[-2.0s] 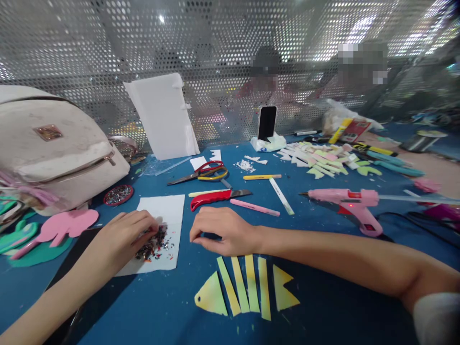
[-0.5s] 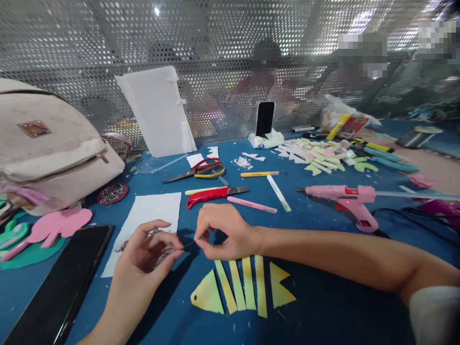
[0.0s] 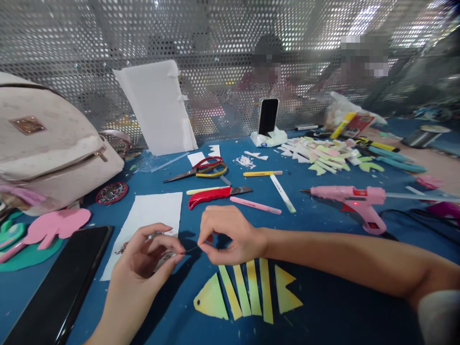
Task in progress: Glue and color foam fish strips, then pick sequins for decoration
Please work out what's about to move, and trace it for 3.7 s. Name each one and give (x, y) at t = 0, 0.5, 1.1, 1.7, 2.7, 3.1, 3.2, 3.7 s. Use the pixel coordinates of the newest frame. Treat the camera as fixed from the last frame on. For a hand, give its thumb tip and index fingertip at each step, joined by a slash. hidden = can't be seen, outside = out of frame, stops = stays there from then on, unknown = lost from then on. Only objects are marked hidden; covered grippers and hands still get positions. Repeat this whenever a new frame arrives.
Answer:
thin clear beading line: (192, 249) (192, 247) (191, 252) (190, 260) (196, 248) (196, 248) (195, 245) (186, 250)
left hand: (181, 248)/(169, 230) (178, 248)/(168, 231) (179, 248)/(173, 238) (188, 260)/(184, 269) (202, 319)/(210, 328) (200, 312)/(206, 322) (199, 310)/(207, 319) (183, 264)/(186, 271)
right hand: (201, 244)/(205, 248) (202, 242)/(204, 247) (198, 246)/(200, 251) (194, 259)/(192, 258) (196, 223)/(196, 223) (197, 222)/(197, 221) (197, 222)/(197, 221) (206, 238)/(185, 249)

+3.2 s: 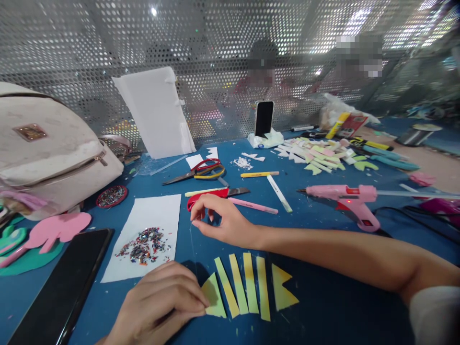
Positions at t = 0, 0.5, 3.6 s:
thin clear beading line: (193, 245) (184, 251) (184, 246)
left hand: (197, 308)/(204, 317) (181, 264)/(184, 271) unknown
right hand: (194, 223)/(194, 221) (204, 238)/(184, 249) (192, 240)/(190, 243)

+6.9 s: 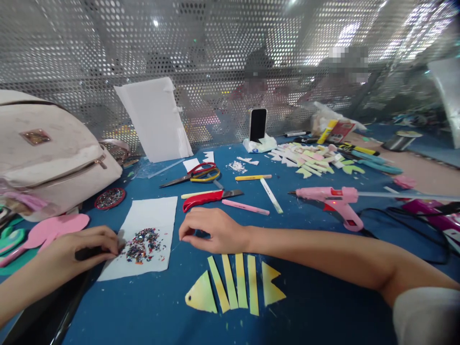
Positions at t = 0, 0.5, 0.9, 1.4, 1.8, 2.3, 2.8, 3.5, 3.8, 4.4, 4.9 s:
thin clear beading line: (175, 245) (175, 246) (175, 246) (175, 245) (175, 245) (186, 223) (189, 221) (184, 239) stops
left hand: (112, 251)/(112, 256) (110, 250)/(110, 250) (113, 254)/(116, 255) (115, 254)/(116, 257) (117, 255)/(116, 264) (147, 241)/(143, 244) (182, 241)/(171, 235) (174, 238)/(162, 233) (174, 239)/(162, 236) stops
right hand: (185, 239)/(185, 242) (185, 239)/(185, 242) (184, 239)/(184, 242) (185, 239)/(184, 242) (184, 240)/(184, 243) (190, 211)/(190, 212) (191, 211)/(191, 213) (195, 235)/(200, 237) stops

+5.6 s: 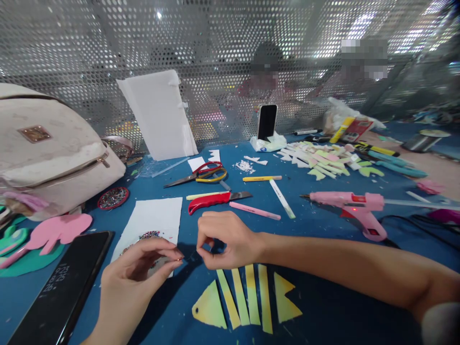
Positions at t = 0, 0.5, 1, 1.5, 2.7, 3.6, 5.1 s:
thin clear beading line: (191, 255) (190, 254) (189, 261) (190, 260) (192, 261) (191, 263) (197, 227)
tiny red bead: (182, 260) (183, 262) (183, 263) (182, 261) (181, 261) (190, 264) hidden
left hand: (178, 256)/(172, 249) (178, 259)/(172, 257) (178, 258)/(171, 255) (177, 257)/(170, 253) (178, 257)/(171, 254) (186, 263)/(183, 257) (188, 228)/(197, 226)
right hand: (202, 248)/(206, 253) (201, 247)/(205, 250) (199, 255)/(202, 258) (200, 255)/(203, 259) (203, 254)/(207, 260) (196, 258)/(195, 262) (202, 221)/(196, 228)

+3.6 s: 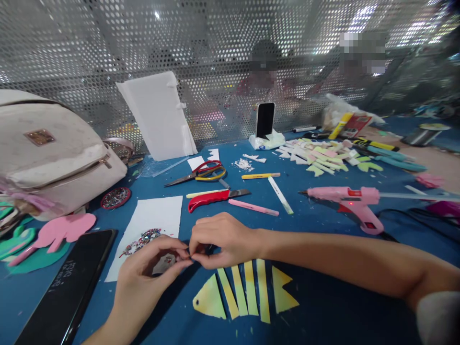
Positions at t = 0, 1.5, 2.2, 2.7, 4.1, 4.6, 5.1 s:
thin clear beading line: (191, 258) (196, 223) (195, 223) (191, 226) (190, 225) (191, 228) (189, 252)
left hand: (186, 257)/(183, 252) (187, 223)/(195, 222) (190, 223)/(195, 222) (163, 243)/(160, 247) (168, 245)/(170, 252) (170, 244)/(171, 252) (178, 253)/(176, 250)
right hand: (196, 252)/(195, 256) (201, 217)/(195, 224) (194, 225)/(193, 216) (191, 220)/(193, 220) (190, 219)/(192, 221) (189, 219)/(193, 222) (195, 248)/(199, 251)

